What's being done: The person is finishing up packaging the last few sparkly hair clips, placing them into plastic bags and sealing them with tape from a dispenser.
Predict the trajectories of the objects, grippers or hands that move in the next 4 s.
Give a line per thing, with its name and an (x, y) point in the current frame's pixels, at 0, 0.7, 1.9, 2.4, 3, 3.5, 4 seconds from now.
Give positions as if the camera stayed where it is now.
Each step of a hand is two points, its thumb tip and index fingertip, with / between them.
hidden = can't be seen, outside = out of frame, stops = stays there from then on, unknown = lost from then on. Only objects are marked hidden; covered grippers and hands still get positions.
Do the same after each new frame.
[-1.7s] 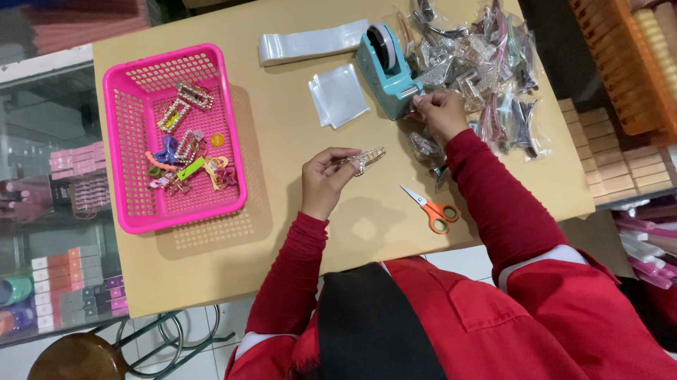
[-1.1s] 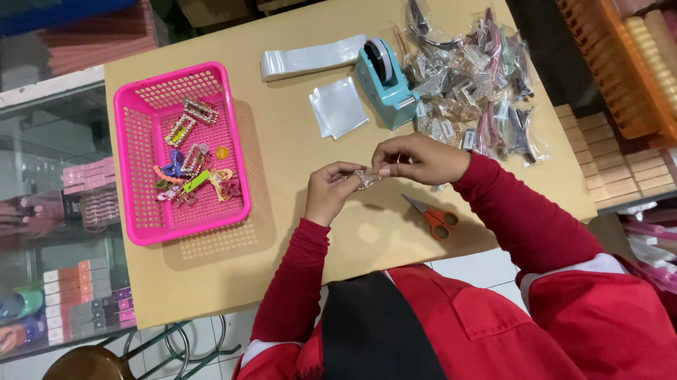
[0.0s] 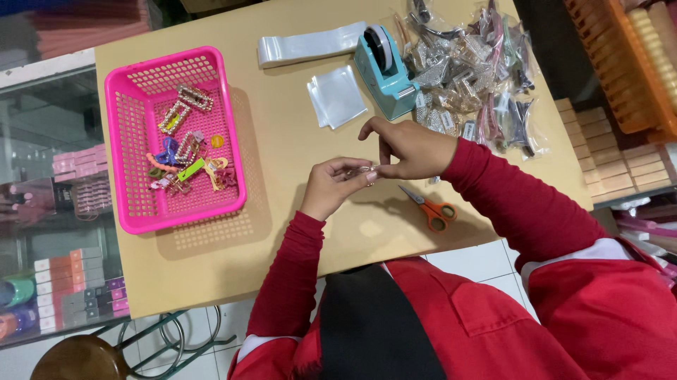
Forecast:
sparkly gold hair clip in clear bag: (369, 171) (366, 165) (374, 172) (372, 163) (356, 144) (349, 146) (348, 149)
left hand: (375, 178)/(371, 162) (365, 164)/(361, 150) (370, 165)/(371, 154) (372, 171)/(355, 141) (357, 157)/(339, 134) (349, 148)/(334, 138) (347, 151)/(332, 140)
right hand: (376, 172)/(363, 141) (374, 154)/(370, 149) (387, 149)/(381, 153) (390, 170)/(380, 159) (371, 160)/(369, 142) (409, 97)/(406, 90) (409, 83)/(410, 85)

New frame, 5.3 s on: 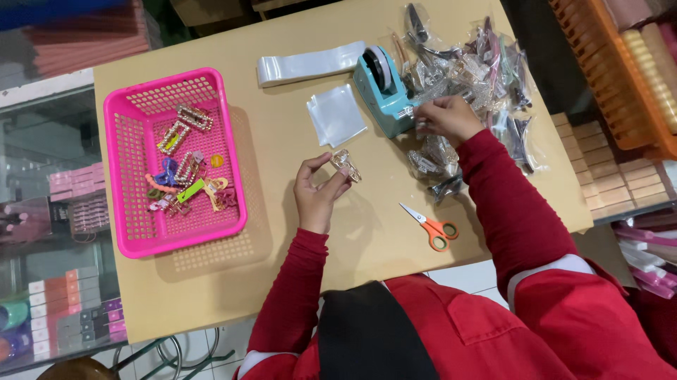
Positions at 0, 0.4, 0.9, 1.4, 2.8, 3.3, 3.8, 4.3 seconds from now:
sparkly gold hair clip in clear bag: (345, 166) (347, 165) (346, 165) (347, 168) (358, 168) (354, 164) (352, 162) (347, 166)
right hand: (414, 112)/(416, 115) (414, 116)/(417, 120) (413, 119)/(415, 124) (414, 122)/(415, 124) (372, 182)/(376, 179) (366, 177)/(387, 161) (366, 179)/(369, 157) (367, 173)/(363, 151)

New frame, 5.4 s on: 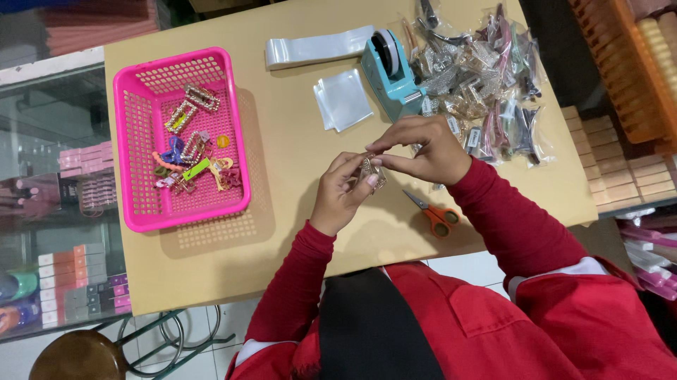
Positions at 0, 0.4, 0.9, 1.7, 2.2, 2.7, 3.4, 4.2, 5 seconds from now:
sparkly gold hair clip in clear bag: (371, 172) (371, 168) (370, 158) (375, 164) (364, 164) (361, 160) (364, 152) (359, 145) (362, 155)
left hand: (373, 175)/(373, 154) (380, 173)/(376, 150) (362, 166)/(376, 142) (372, 168)/(366, 153) (364, 169)/(359, 157) (362, 167)/(357, 155) (362, 160)/(357, 149) (366, 159)/(359, 147) (368, 165)/(366, 153)
right hand: (371, 158)/(370, 151) (377, 152)/(378, 151) (374, 169)/(373, 161) (426, 88)/(422, 78) (416, 88)/(417, 90) (415, 86)/(417, 87) (423, 97)/(422, 93) (396, 134)/(399, 118) (379, 157)/(379, 139)

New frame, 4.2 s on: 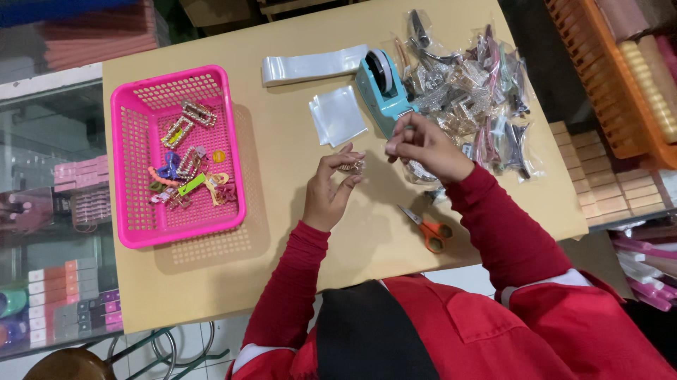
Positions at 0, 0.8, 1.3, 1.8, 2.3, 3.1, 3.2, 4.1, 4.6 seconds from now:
sparkly gold hair clip in clear bag: (352, 165) (356, 173) (361, 173) (377, 190) (367, 176) (437, 109) (431, 116) stops
left hand: (360, 175)/(353, 164) (362, 180)/(360, 170) (361, 176)/(353, 163) (375, 190)/(366, 174) (370, 175)/(333, 144) (321, 179)/(324, 168) stops
right hand: (390, 150)/(392, 134) (373, 172)/(373, 155) (361, 166)/(369, 142) (367, 162)/(371, 168) (367, 156)/(361, 147) (451, 111)/(450, 110) (453, 109)/(454, 112) (398, 134)/(426, 129) (354, 169)/(351, 164)

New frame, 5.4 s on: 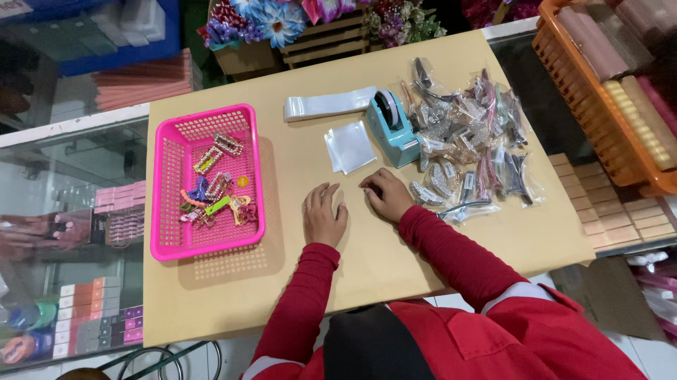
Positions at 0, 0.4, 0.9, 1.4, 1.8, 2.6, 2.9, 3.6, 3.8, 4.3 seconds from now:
left hand: (341, 204)/(338, 186) (348, 202)/(335, 178) (343, 172)/(329, 161) (346, 173)/(335, 161) (343, 180)/(328, 162) (334, 172)/(330, 162) (341, 181)/(332, 167) (353, 171)/(342, 162) (346, 167)/(331, 148) (345, 176)/(339, 154)
right hand: (366, 189)/(362, 184) (368, 187)/(374, 156) (368, 186)/(367, 159) (365, 188)/(367, 155) (369, 184)/(372, 154) (360, 162)/(367, 158) (357, 172)/(367, 151) (356, 176)/(361, 160) (357, 165)/(356, 151) (366, 163)/(359, 147)

